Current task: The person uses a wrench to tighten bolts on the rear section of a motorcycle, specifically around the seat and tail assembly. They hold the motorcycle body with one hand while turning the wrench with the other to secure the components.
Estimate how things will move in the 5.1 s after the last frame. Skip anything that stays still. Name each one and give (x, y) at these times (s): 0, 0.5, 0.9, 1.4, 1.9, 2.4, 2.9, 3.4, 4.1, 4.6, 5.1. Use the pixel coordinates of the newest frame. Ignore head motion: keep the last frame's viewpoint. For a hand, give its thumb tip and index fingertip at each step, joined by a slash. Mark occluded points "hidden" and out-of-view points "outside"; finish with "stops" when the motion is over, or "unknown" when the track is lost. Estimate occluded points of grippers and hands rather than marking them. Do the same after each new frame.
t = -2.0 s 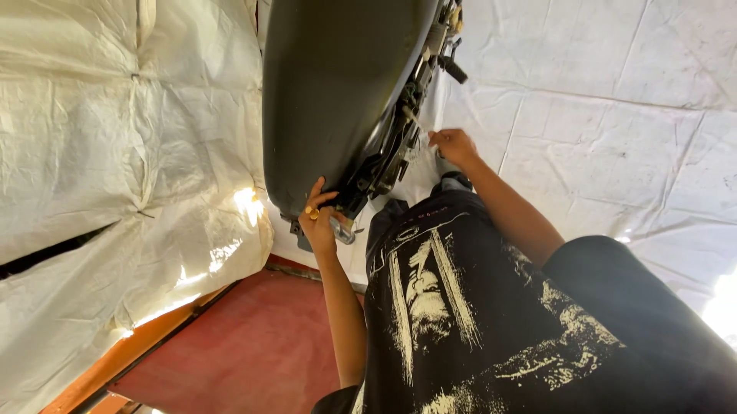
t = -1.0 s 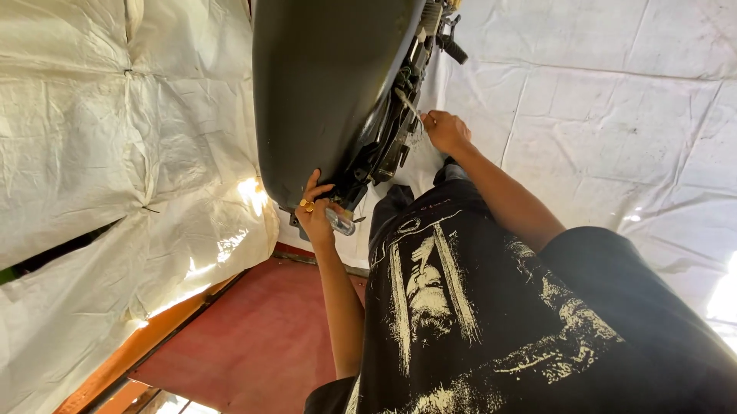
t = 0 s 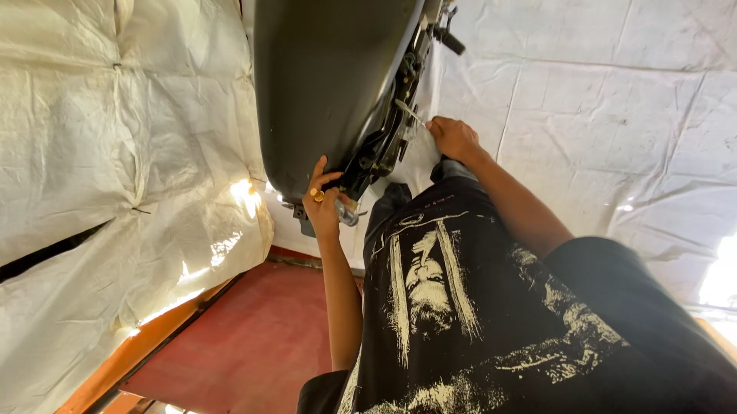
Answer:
slim clear toothbrush-like tool: (418, 118) (407, 145) (409, 145) (411, 138) (397, 129) (386, 142) (390, 130) (380, 140) (382, 130) (396, 115) (405, 120)
small clear spray bottle with gold top: (341, 210) (340, 210) (339, 213) (334, 213) (331, 211) (331, 211) (332, 212) (332, 210) (334, 209) (344, 211) (359, 202)
left hand: (334, 191)/(339, 176) (335, 193)/(338, 176) (334, 192)/(337, 178) (333, 191)/(338, 177) (332, 189)/(337, 176) (330, 189)/(336, 175) (330, 189)/(335, 176) (328, 188)/(334, 175) (330, 188)/(334, 175) (339, 189)/(343, 178) (350, 182)/(354, 172)
right hand: (427, 121)/(432, 135) (418, 148)/(425, 157) (417, 148)/(422, 155) (419, 137)/(424, 144) (406, 135)/(404, 146) (392, 144)/(385, 157) (395, 134)/(388, 146) (381, 141)/(375, 155) (384, 136)/(376, 149) (400, 119)/(393, 131) (409, 125)/(401, 139)

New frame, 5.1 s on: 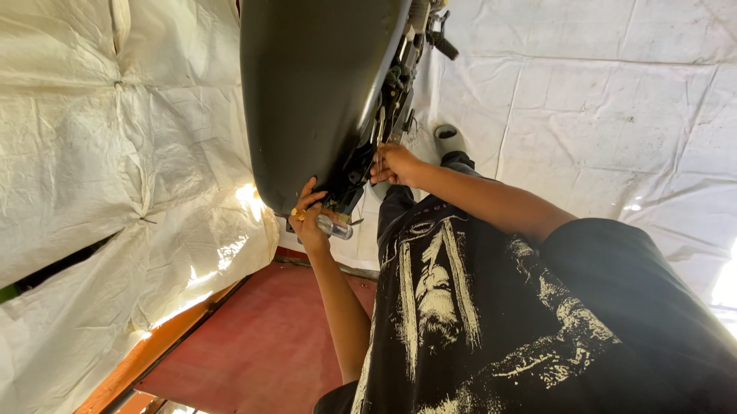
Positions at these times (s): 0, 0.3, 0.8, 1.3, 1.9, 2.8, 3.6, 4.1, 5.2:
slim clear toothbrush-like tool: (379, 140) (398, 125) (403, 107) (398, 120) (382, 152) (380, 154) (377, 162) (377, 169) (367, 201)
small clear spray bottle with gold top: (328, 225) (334, 217) (337, 209) (332, 209) (321, 230) (309, 237) (327, 244) (329, 242) (334, 251)
left hand: (319, 207)/(323, 196) (322, 199)/(327, 191) (325, 191)/(331, 183) (317, 190)/(323, 182) (313, 209)/(320, 199) (306, 216)/(307, 204) (302, 207)/(338, 216) (325, 209)/(346, 224) (341, 217)/(345, 233)
right hand: (382, 145)/(375, 159) (401, 127)/(396, 139) (410, 111)/(404, 125) (404, 130)/(403, 145) (385, 163)/(381, 175) (381, 165)/(376, 177) (385, 174)/(388, 186) (388, 182)/(393, 190) (380, 202)/(387, 206)

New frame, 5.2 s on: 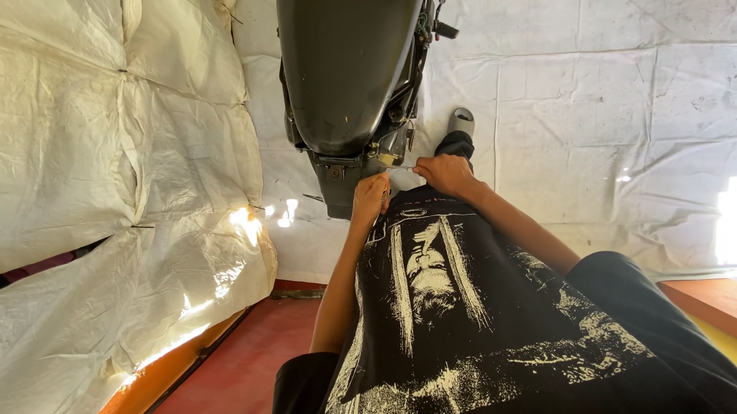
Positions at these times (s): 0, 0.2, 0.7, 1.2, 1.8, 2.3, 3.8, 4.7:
slim clear toothbrush-like tool: (405, 168) (411, 150) (411, 144) (411, 138) (405, 135) (410, 134) (405, 160) (409, 157)
small clear spray bottle with gold top: (379, 215) (378, 215) (375, 219) (357, 175) (369, 171) (366, 174) (360, 177) (361, 178)
left hand: (386, 177)/(389, 196) (384, 177)/(387, 194) (394, 186)/(396, 188) (370, 175)/(372, 140) (371, 178)/(381, 148) (369, 180)/(380, 150) stops
right hand: (419, 167)/(425, 173) (426, 154)/(433, 159) (424, 148)/(431, 155) (425, 142)/(429, 150) (420, 132)/(420, 131) (427, 134)/(427, 129) (417, 161)/(417, 162) (418, 161)/(417, 163)

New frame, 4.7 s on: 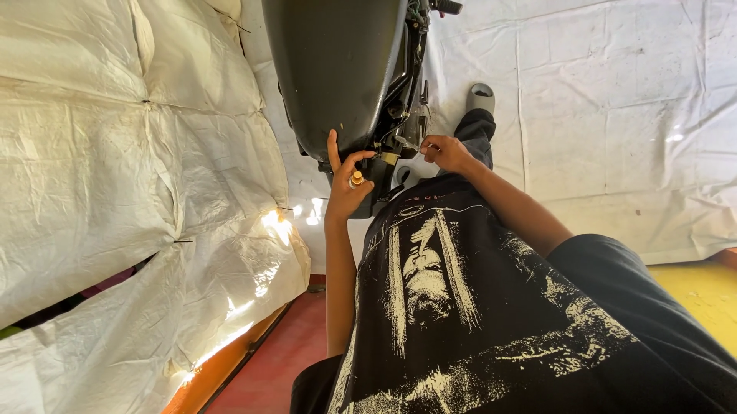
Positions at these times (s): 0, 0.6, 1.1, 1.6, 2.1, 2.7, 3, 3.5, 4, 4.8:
slim clear toothbrush-like tool: (413, 146) (414, 150) (416, 148) (406, 153) (395, 172) (393, 170) (391, 176) (392, 178) (395, 176) (410, 112)
left hand: (369, 184)/(372, 154) (370, 185)/(373, 156) (370, 186)/(373, 156) (372, 188)/(375, 157) (372, 186)/(376, 155) (370, 187)/(374, 157) (369, 189)/(372, 159) (367, 189)/(371, 159) (365, 190)/(367, 160) (360, 192)/(359, 162)
right hand: (423, 150)/(422, 152) (423, 153)/(422, 154) (425, 155)/(423, 158) (412, 163)/(405, 165) (399, 168)/(392, 173) (398, 173)/(392, 177) (397, 176)/(390, 182) (394, 175)/(388, 181) (398, 173)/(392, 178) (423, 105)/(425, 108)

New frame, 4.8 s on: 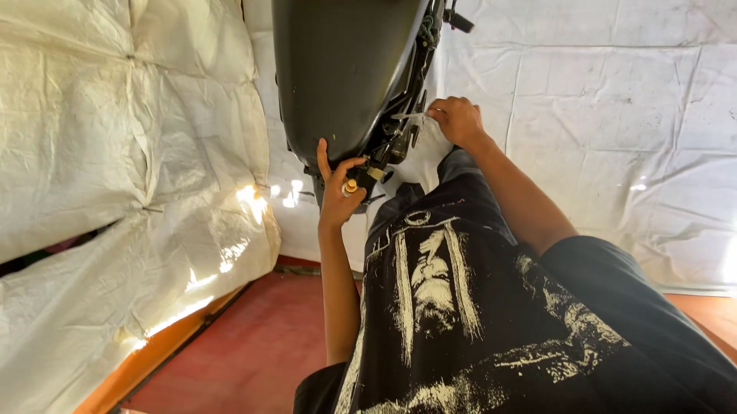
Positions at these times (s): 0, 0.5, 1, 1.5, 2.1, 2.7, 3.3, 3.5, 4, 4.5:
slim clear toothbrush-like tool: (417, 115) (432, 95) (424, 99) (419, 96) (419, 98) (418, 110) (432, 87) (426, 99) stops
small clear spray bottle with gold top: (349, 189) (358, 172) (369, 161) (370, 164) (369, 164) (368, 165) (368, 168) stops
left hand: (360, 191)/(364, 161) (373, 171)/(368, 140) (380, 153)/(371, 126) (378, 156)/(370, 132) (377, 157)/(367, 133) (374, 159)/(364, 136) (372, 162)/(363, 140) stops
right hand: (431, 110)/(432, 113) (437, 96)/(436, 101) (437, 91)/(438, 96) (426, 89)/(430, 89) (427, 93)/(432, 97) (429, 100)/(431, 109) (441, 89)/(440, 99) (437, 93)/(436, 102) (431, 99)/(433, 106) (428, 105)/(435, 115)

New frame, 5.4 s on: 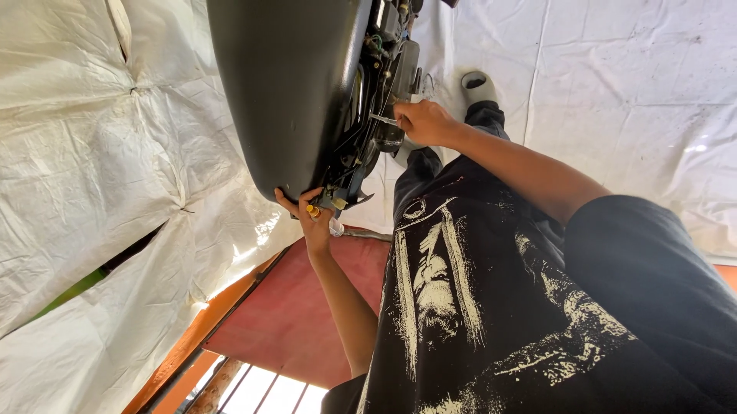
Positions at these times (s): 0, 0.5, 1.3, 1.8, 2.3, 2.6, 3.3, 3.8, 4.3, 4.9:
slim clear toothbrush-like tool: (391, 122) (389, 129) (373, 148) (364, 173) (349, 172) (343, 170) (343, 187) (355, 165) (357, 164) (351, 187)
small clear spray bottle with gold top: (327, 221) (322, 227) (319, 235) hidden hidden hidden (284, 240) (281, 243) (282, 242) (283, 236)
left hand: (331, 209)/(320, 190) (330, 215)/(317, 195) (335, 221)/(330, 220) (333, 215)/(330, 241) (349, 211)/(344, 237) (347, 214)/(346, 225) (287, 215)/(293, 206) (283, 214)/(291, 208) (282, 213)/(290, 206) (284, 208)/(291, 200)
right hand: (401, 118)/(399, 119) (398, 130)/(400, 130) (393, 161)/(390, 162) (374, 184)/(368, 185) (352, 184)/(346, 186) (348, 182)/(341, 184) (348, 192)/(341, 196) (360, 173)/(354, 177) (366, 173)/(357, 174) (360, 184)/(352, 188)

